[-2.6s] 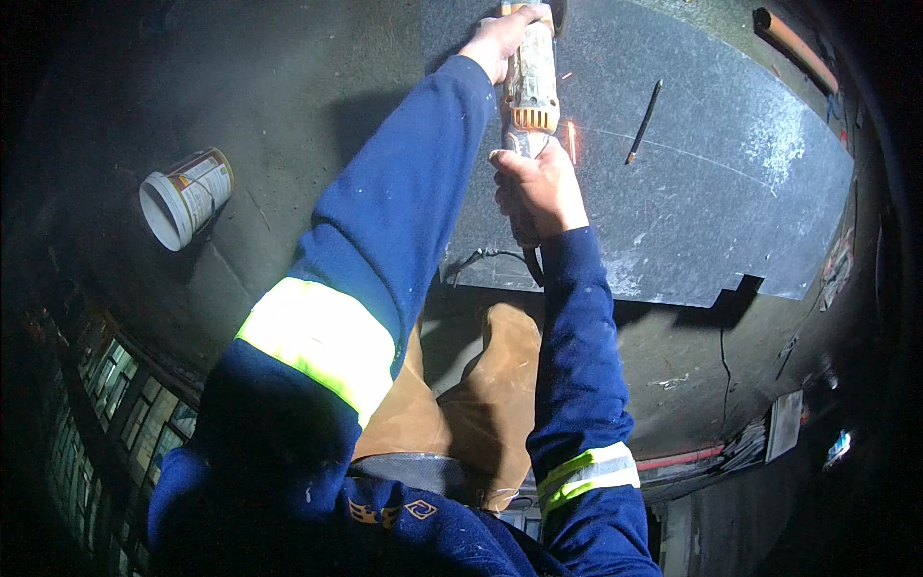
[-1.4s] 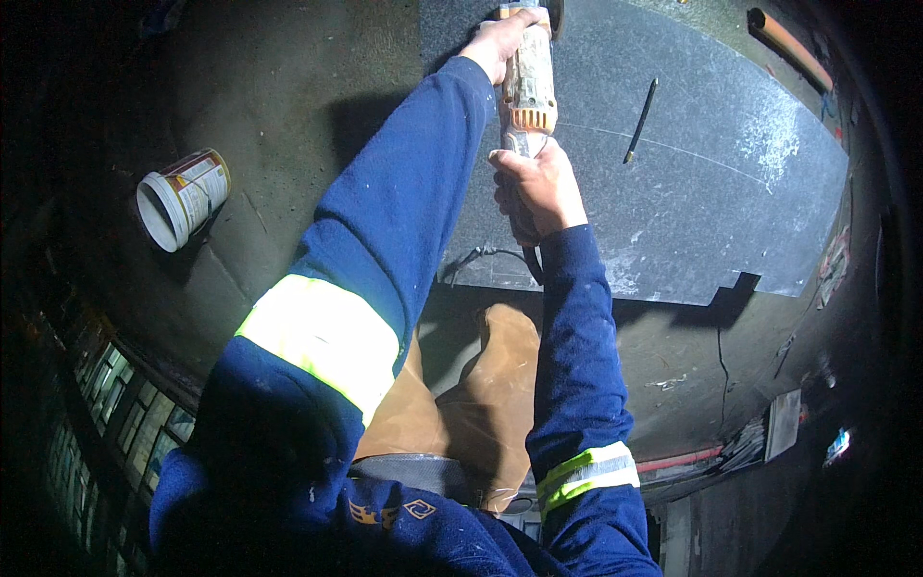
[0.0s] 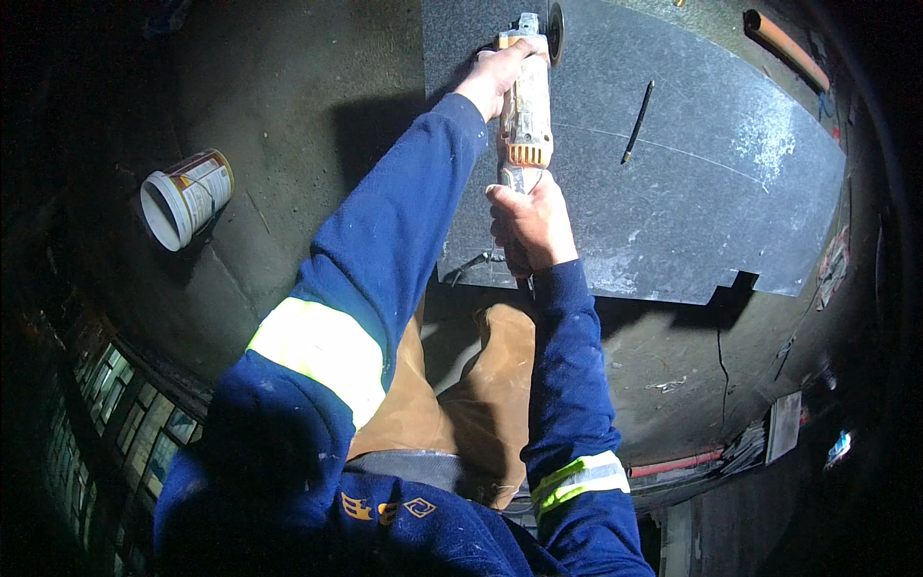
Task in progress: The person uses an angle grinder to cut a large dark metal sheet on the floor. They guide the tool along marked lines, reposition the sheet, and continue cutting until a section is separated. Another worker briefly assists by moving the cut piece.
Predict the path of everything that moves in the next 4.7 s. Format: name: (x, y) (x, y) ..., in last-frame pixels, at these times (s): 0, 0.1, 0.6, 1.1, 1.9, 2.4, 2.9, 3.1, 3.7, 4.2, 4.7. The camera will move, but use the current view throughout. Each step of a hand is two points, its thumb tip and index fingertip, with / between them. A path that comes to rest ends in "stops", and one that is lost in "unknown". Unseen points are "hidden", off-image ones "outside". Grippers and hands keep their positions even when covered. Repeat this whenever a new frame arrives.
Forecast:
orange and white angle grinder: (526, 133) (525, 138) (527, 108) (525, 140) (526, 127) (524, 138) (526, 125) (526, 141) (522, 135) (526, 121) (521, 155)
left hand: (537, 45)/(539, 62) (538, 49)/(541, 66) (540, 24)/(539, 42) (539, 51)/(538, 68) (540, 38)/(539, 57) (537, 49)/(538, 65) (538, 38)/(541, 57) (539, 52)/(539, 70) (535, 45)/(537, 64) (537, 36)/(537, 53) (535, 64)/(536, 81)
right hand: (488, 193)/(509, 181) (488, 197)/(507, 185) (492, 164)/(508, 157) (489, 199)/(508, 186) (490, 184)/(510, 175) (488, 195)/(508, 185) (491, 184)/(509, 178) (491, 201)/(510, 188) (487, 192)/(507, 186) (492, 179)/(511, 172) (487, 213)/(507, 202)

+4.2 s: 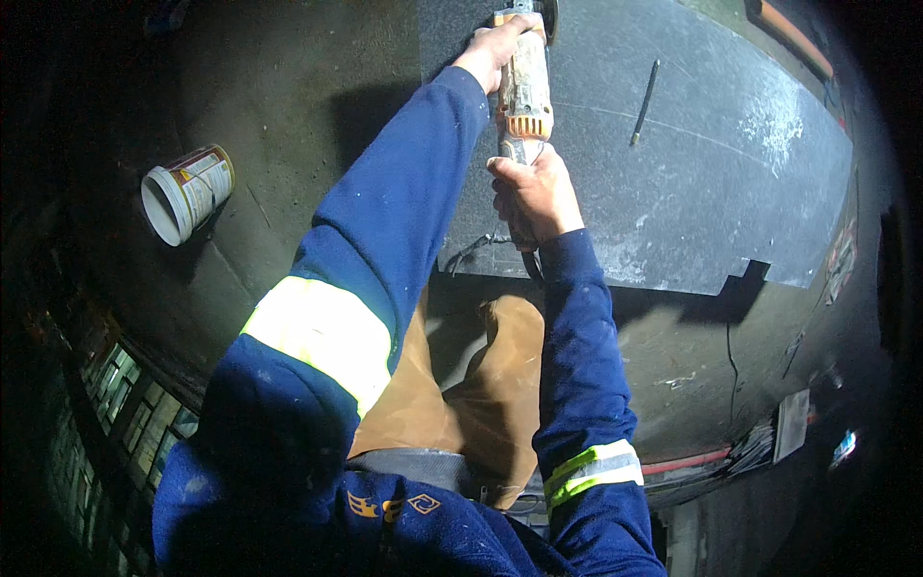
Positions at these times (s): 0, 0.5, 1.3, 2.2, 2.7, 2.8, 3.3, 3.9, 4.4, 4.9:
orange and white angle grinder: (525, 105) (521, 140) (524, 138) (525, 125) (526, 129) (525, 117) (523, 149) (524, 118) (524, 155) (525, 132)
left hand: (534, 20)/(534, 38) (533, 47)/(534, 65) (536, 47)/(537, 65) (539, 38)/(538, 55) (537, 40)/(537, 56) (536, 30)/(537, 48) (535, 57)/(536, 75) (534, 29)/(537, 47) (537, 63)/(536, 81) (536, 43)/(537, 60)
right hand: (490, 164)/(511, 157) (486, 199)/(507, 189) (487, 198)/(509, 188) (490, 186)/(509, 177) (489, 189)/(509, 179) (491, 176)/(509, 169) (487, 211)/(507, 201) (489, 178)/(506, 169) (491, 212)/(505, 207) (491, 190)/(508, 180)

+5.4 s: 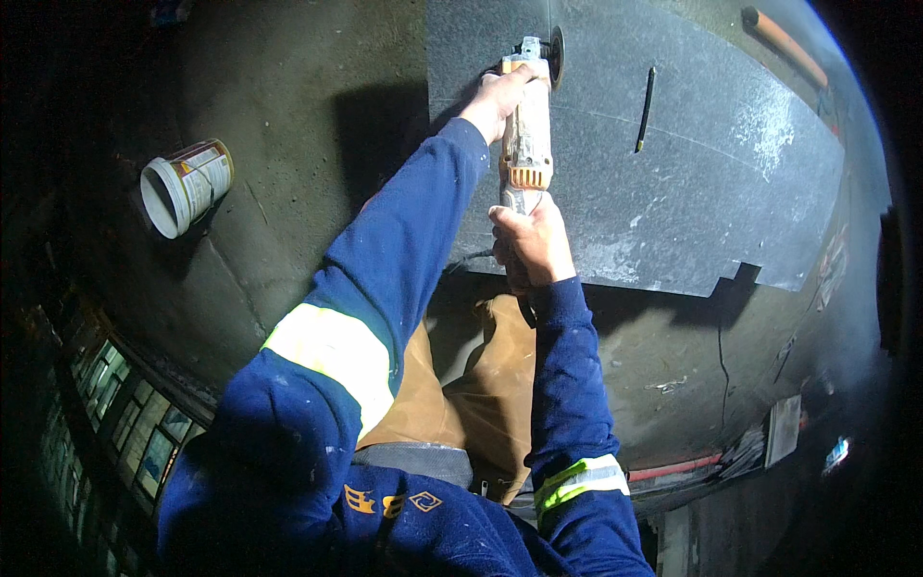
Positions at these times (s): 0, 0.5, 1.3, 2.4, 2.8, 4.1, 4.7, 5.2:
orange and white angle grinder: (526, 156) (528, 137) (526, 166) (527, 164) (531, 148) (528, 178) (531, 156) (527, 186)
left hand: (540, 67)/(542, 84) (541, 51)/(541, 68) (541, 79)/(542, 95) (543, 78)/(543, 93) (543, 64)/(544, 78) (545, 95)/(543, 106) (544, 73)/(543, 87) (544, 104)/(539, 113)
right hand: (491, 212)/(510, 202) (496, 189)/(508, 192) (490, 225)/(508, 213) (499, 218)/(510, 207) (495, 205)/(509, 204) (493, 235)/(510, 224) (494, 213)/(511, 212) (490, 243)/(508, 232)

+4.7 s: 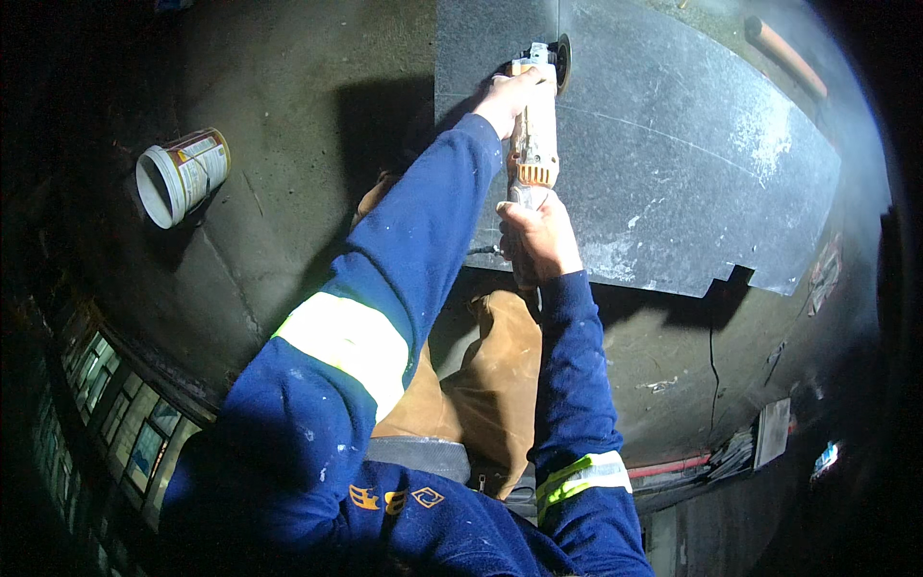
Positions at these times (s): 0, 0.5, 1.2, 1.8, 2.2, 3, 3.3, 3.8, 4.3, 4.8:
orange and white angle grinder: (535, 154) (530, 184) (532, 167) (531, 171) (532, 171) (529, 169) (531, 180) (531, 178) (516, 110) (359, 208)
left hand: (550, 73)/(548, 87) (549, 104)/(544, 113) (548, 88)/(546, 97) (548, 92)/(546, 102) (547, 91)/(546, 103) (546, 91)/(544, 102) (548, 102)/(544, 109) (547, 99)/(543, 109) (523, 19)/(533, 43) (334, 102)/(400, 118)
right hand: (498, 209)/(513, 209) (491, 239)/(510, 228) (498, 220)/(512, 224) (497, 227)/(513, 220) (497, 226)/(512, 225) (494, 227)/(508, 220) (495, 235)/(510, 225) (495, 235)/(510, 224) (481, 182)/(511, 170) (325, 333)/(389, 300)

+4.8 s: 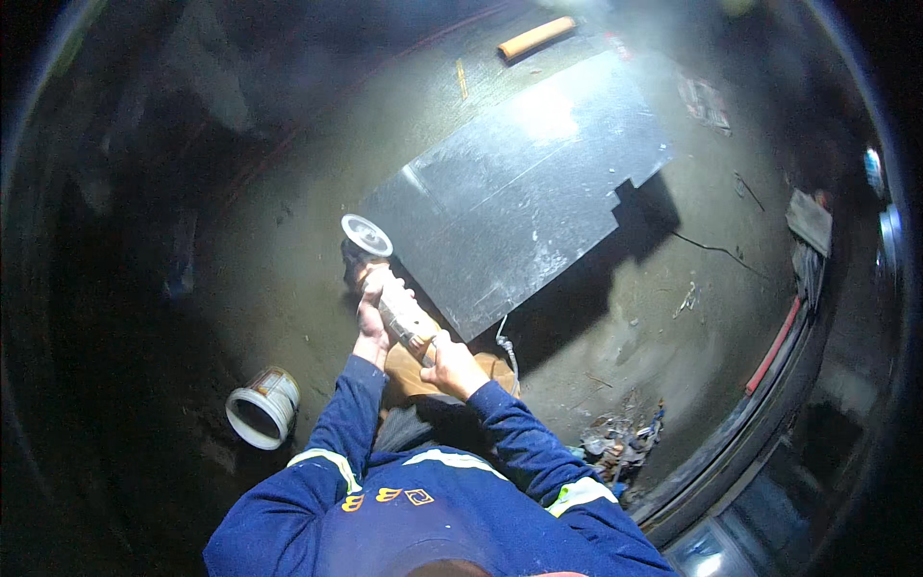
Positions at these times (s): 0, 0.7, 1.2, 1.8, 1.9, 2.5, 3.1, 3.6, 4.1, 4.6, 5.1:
orange and white angle grinder: (404, 313) (421, 360) (432, 359) (566, 330) (587, 329) (593, 317) (608, 262) (576, 286) (570, 305) (582, 292) (582, 290)
left hand: (372, 282)/(395, 278) (390, 332)/(423, 326) (390, 325)/(425, 311) (557, 314)/(560, 298) (581, 309)/(581, 294) (582, 307)/(581, 277) (587, 241)/(580, 231) (542, 275)/(538, 268) (543, 303)/(538, 296) (554, 293)/(548, 283) (558, 292)/(551, 283)
right hand: (421, 370)/(438, 341) (445, 414)/(459, 397) (462, 414)/(477, 394) (583, 380)/(583, 355) (601, 378)/(601, 353) (607, 364)/(612, 328) (638, 306)/(630, 288) (616, 195)/(614, 193) (541, 202)/(521, 191) (569, 120)/(566, 99) (589, 78)/(592, 72)

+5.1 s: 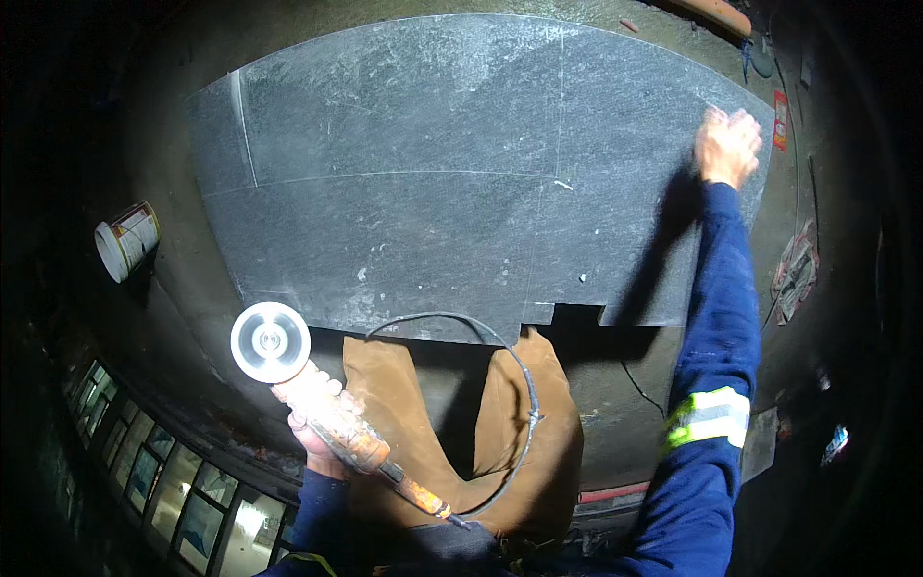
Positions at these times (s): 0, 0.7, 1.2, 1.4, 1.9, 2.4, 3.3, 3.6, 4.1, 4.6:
orange and white angle grinder: (340, 426) (404, 372) (501, 203) (526, 132) (508, 97) (507, 89) (509, 88) (508, 88) (509, 76) (509, 99)
left hand: (296, 413)/(319, 377) (357, 336)/(382, 303) (488, 72)/(526, 90) outside outside/(535, 0) outside outside outside outside outside/(534, 0)
right hand: (700, 108)/(714, 105) (503, 401)/(527, 324) (462, 301)/(510, 234) (470, 195)/(513, 151) (471, 146)/(512, 123) (462, 139)/(508, 119) (468, 138)/(512, 115) (466, 135)/(509, 117) (463, 118)/(480, 112) (466, 136)/(482, 135)

